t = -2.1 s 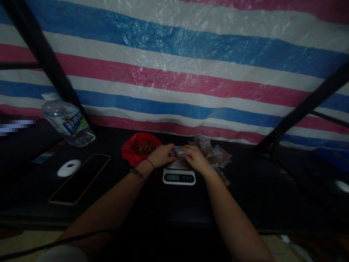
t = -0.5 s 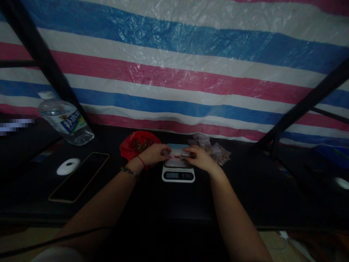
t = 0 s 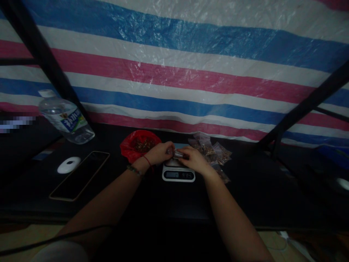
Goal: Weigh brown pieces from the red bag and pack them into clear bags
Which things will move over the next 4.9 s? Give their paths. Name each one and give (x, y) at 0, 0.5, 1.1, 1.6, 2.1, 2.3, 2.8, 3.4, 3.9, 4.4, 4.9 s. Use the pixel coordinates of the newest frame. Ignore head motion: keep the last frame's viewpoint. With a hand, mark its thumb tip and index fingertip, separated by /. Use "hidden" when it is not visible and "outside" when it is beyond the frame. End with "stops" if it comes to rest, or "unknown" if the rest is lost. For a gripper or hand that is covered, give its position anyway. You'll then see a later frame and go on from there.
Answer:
small clear zip bag: (179, 154) (181, 150) (187, 147) (185, 151) (186, 148) (186, 149) (185, 148) (179, 152) (183, 146) (176, 151) (177, 152)
portion of brown pieces: (178, 157) (182, 152) (187, 147) (185, 152) (186, 149) (186, 149) (186, 149) (181, 154) (186, 150) (174, 154) (175, 155)
left hand: (171, 155)/(174, 152) (173, 147)/(172, 139) (171, 153)/(173, 151) (174, 149)/(176, 149) (172, 151)/(170, 151) (174, 154)/(170, 152) (168, 151)/(164, 155) (174, 147)/(175, 149) (176, 152)/(170, 138) (178, 158)/(176, 141) (180, 160)/(177, 139)
right hand: (181, 159)/(175, 153) (178, 155)/(176, 145) (184, 151)/(184, 142) (182, 155)/(180, 147) (183, 151)/(182, 144) (183, 152)/(182, 144) (182, 152)/(182, 144) (177, 157)/(175, 149) (181, 151)/(185, 143) (181, 152)/(180, 145) (183, 153)/(180, 141)

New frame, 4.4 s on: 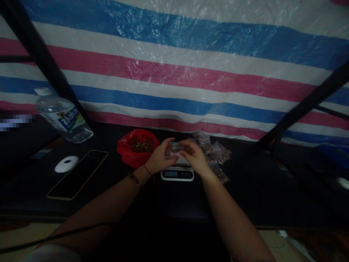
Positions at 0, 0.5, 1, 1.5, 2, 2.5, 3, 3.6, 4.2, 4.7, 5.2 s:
small clear zip bag: (174, 150) (175, 151) (174, 150) (170, 152) (173, 155) (176, 152) (177, 153) (180, 153) (178, 154) (177, 157) (176, 157)
portion of brown pieces: (173, 153) (173, 154) (172, 153) (169, 155) (171, 156) (173, 155) (175, 155) (180, 156) (178, 158) (177, 161) (176, 161)
left hand: (177, 157)/(175, 140) (179, 159)/(175, 138) (175, 156)/(173, 137) (175, 156)/(171, 135) (178, 162)/(176, 138) (179, 164)/(180, 155) (179, 158)/(178, 156) (178, 156)/(177, 158) (176, 153)/(173, 153) stops
right hand: (180, 152)/(179, 144) (181, 152)/(178, 140) (180, 156)/(177, 145) (183, 150)/(181, 142) (178, 155)/(176, 157) (184, 151)/(185, 142) (183, 148)/(183, 143) (187, 145)/(186, 145) (188, 146)/(188, 149) (184, 149)/(185, 153) (182, 151)/(183, 152)

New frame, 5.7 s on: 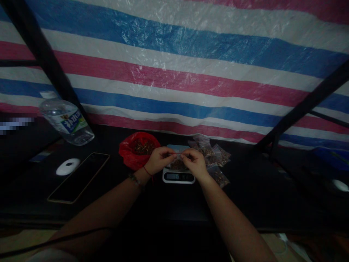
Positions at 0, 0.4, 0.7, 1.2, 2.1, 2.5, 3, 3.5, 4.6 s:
small clear zip bag: (177, 162) (176, 163) (176, 165) (176, 163) (178, 159) (177, 161) (176, 151) (174, 150) (211, 152)
portion of brown pieces: (177, 165) (176, 167) (175, 168) (175, 167) (178, 162) (177, 164) (177, 153) (176, 153) hidden
left hand: (177, 156)/(176, 157) (177, 157)/(176, 159) (177, 159)/(176, 161) (176, 155)/(176, 156) (175, 152)/(173, 153) (176, 153)/(174, 155) (177, 157)/(177, 153) (178, 157)/(178, 147) (165, 148)/(168, 146)
right hand: (181, 156)/(180, 157) (180, 158)/(180, 160) (179, 160)/(178, 163) (178, 157)/(178, 160) (183, 153)/(183, 156) (178, 157)/(177, 155) (178, 157)/(178, 149) (180, 154)/(179, 151) (215, 145)/(216, 141)

